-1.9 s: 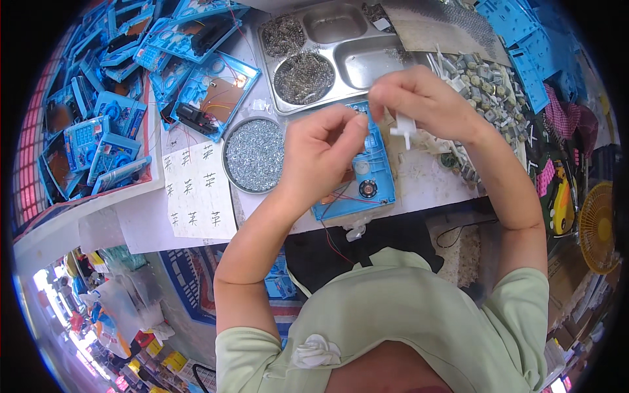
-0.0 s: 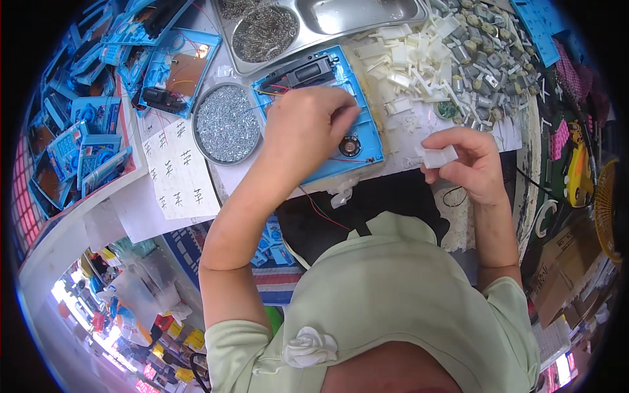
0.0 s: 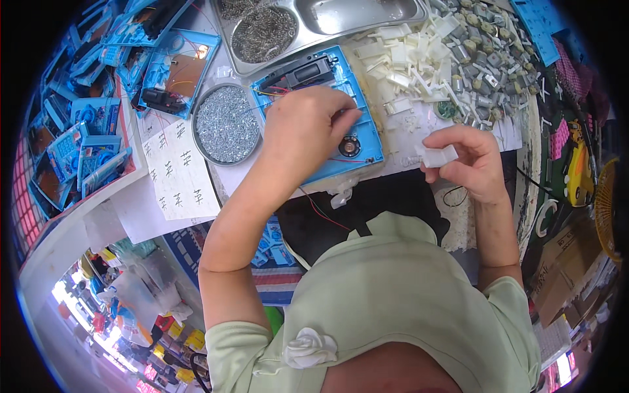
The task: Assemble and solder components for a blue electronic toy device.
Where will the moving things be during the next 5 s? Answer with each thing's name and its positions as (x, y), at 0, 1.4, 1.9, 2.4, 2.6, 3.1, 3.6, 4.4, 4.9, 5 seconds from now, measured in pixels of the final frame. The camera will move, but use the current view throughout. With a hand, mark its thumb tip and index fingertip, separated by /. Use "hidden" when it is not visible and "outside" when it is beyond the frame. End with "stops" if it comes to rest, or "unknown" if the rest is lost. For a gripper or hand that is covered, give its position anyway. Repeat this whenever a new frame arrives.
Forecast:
white plastic lever piece: (437, 155) (342, 122) (350, 119) stops
small metal motor: hidden hidden hidden (433, 109) (451, 99) (463, 114) (490, 109) (468, 89) (483, 140) (479, 140)
left hand: (355, 115)/(348, 105) (314, 109)/(312, 106) (360, 142)/(364, 122) (423, 109)/(409, 109) (430, 110)/(422, 114) outside outside (330, 171)/(331, 158) (438, 174)/(442, 169) (448, 157)/(452, 151)
right hand: (440, 174)/(426, 142) (362, 128)/(353, 110) (474, 76)/(470, 63) (439, 119)/(435, 89) (447, 122)/(444, 75) (456, 137)/(454, 93) (479, 127)/(482, 87) (471, 97)/(462, 74) (473, 150)/(488, 130) (471, 147)/(487, 128)

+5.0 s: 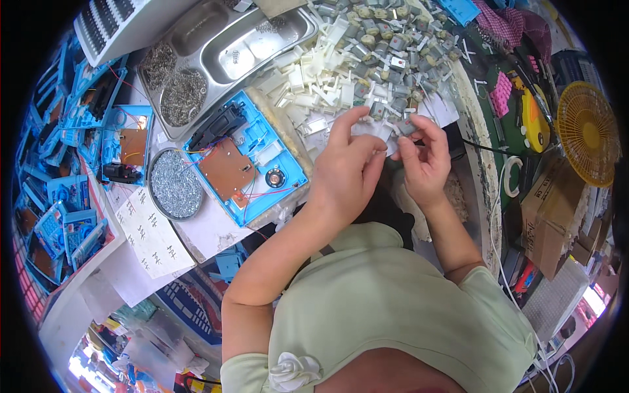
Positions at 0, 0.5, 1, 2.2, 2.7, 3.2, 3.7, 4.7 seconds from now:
small metal motor: (405, 129) (398, 118) (418, 78) (376, 101) (338, 151) (314, 179) (303, 197) (306, 121)
left hand: (376, 156)/(378, 150) (361, 134)/(362, 124) (313, 150)/(313, 145) (322, 208)/(324, 199) (319, 198)/(308, 181) (313, 203)/(293, 183) (298, 209)/(283, 206) (270, 154)/(263, 144)
right hand: (400, 139)/(410, 114) (395, 131)/(401, 105) (414, 94)/(420, 63) (383, 111)/(365, 93) (344, 163)/(324, 131) (322, 191)/(300, 164) (314, 202)/(291, 193) (314, 132)/(297, 112)

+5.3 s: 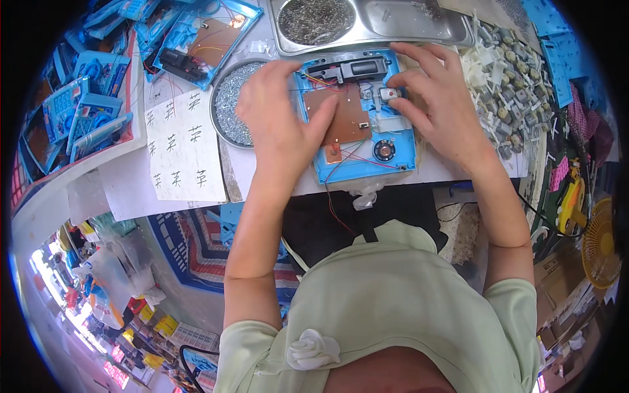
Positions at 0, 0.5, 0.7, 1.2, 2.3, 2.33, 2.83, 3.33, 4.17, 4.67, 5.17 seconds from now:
blue toy casing with circuit board: (356, 116) (370, 129) stops
small metal motor: (389, 94) hidden hidden hidden (405, 91) stops
black soldering iron: hidden hidden hidden hidden hidden hidden (426, 91) (417, 95) (467, 151) (461, 149) (466, 152)
left hand: (330, 102)/(311, 70) (313, 87)/(292, 70) (320, 79)/(312, 67) (353, 93)/(356, 84) (376, 97)/(376, 92) (375, 97)/(376, 92) (374, 96)/(373, 91) (375, 98)/(372, 92) (380, 98)/(380, 90) stops
right hand: (400, 99)/(399, 84) (357, 94)/(351, 78) (354, 97)/(352, 89) (366, 127)/(367, 122) (589, 219)/(592, 209) (588, 229)/(591, 220) (392, 100)/(398, 55) (392, 96)/(398, 62) (448, 145)/(456, 125) stops

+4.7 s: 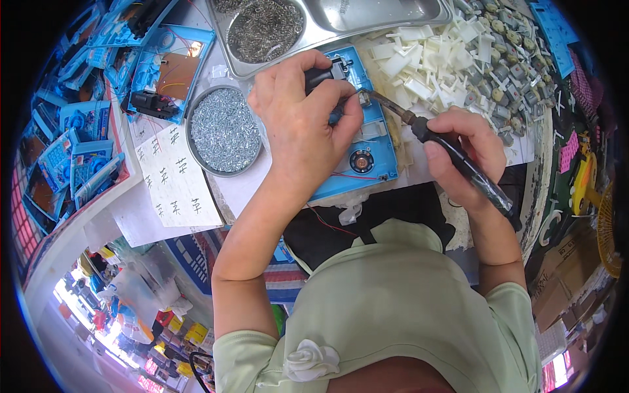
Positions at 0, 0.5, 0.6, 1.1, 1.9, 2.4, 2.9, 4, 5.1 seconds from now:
black soldering iron: (447, 149) (453, 153) (452, 153) (454, 157) (461, 159) (459, 165) (451, 168) (456, 171) (458, 169)
left hand: (346, 102)/(345, 93) (345, 103)/(346, 94) (345, 103)/(346, 94) (346, 103)/(346, 94) (343, 105)/(345, 96) (350, 113)/(354, 104) stops
right hand: (427, 145)/(435, 120) (427, 149)/(435, 127) (426, 149)/(435, 127) (430, 152)/(439, 129) (438, 152)/(451, 131) (436, 159)/(448, 137) (428, 163)/(438, 141) (435, 163)/(443, 147) (438, 160)/(445, 147)

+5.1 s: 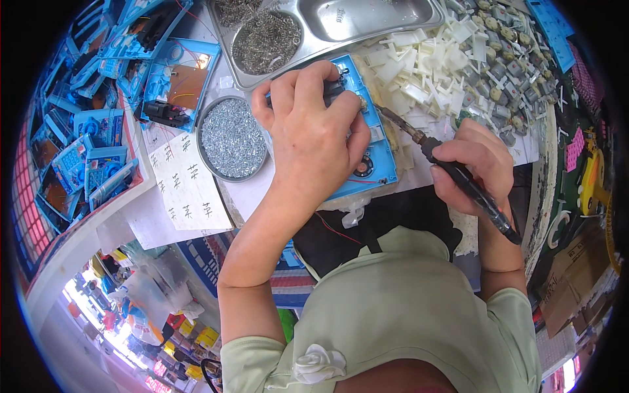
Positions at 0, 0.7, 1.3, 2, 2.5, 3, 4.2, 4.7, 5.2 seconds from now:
black soldering iron: (454, 170) (455, 169) (469, 163) (397, 101) (358, 87) (362, 91) (410, 155) (401, 150) (402, 148)
left hand: (353, 119)/(350, 112) (341, 124)/(337, 111) (328, 136)/(339, 123) (324, 107)/(318, 98) (328, 115)/(329, 109) (323, 111)/(320, 110) (307, 109)/(303, 106) stops
right hand: (436, 162)/(440, 148) (438, 160)/(444, 146) (450, 156)/(460, 138) (359, 110)/(346, 66) (334, 102)/(306, 57) (338, 107)/(314, 63) (389, 154)/(389, 129) (383, 152)/(376, 129) (387, 147)/(371, 135)

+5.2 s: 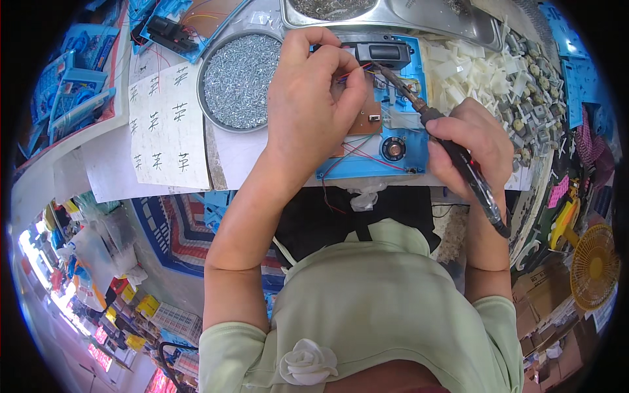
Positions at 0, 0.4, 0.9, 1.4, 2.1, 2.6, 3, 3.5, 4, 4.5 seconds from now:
black soldering iron: (453, 143) (460, 146) (461, 145) (459, 138) (460, 137) (471, 146) (477, 149) (477, 149) (462, 137) (460, 136)
right hand: (431, 138)/(433, 121) (440, 142)/(443, 121) (442, 140)/(444, 118) (441, 132)/(437, 110) (438, 131)/(437, 108) (451, 141)/(456, 117) (456, 145)/(466, 120) (458, 144)/(463, 120) (444, 131)/(440, 109) (439, 130)/(436, 108)

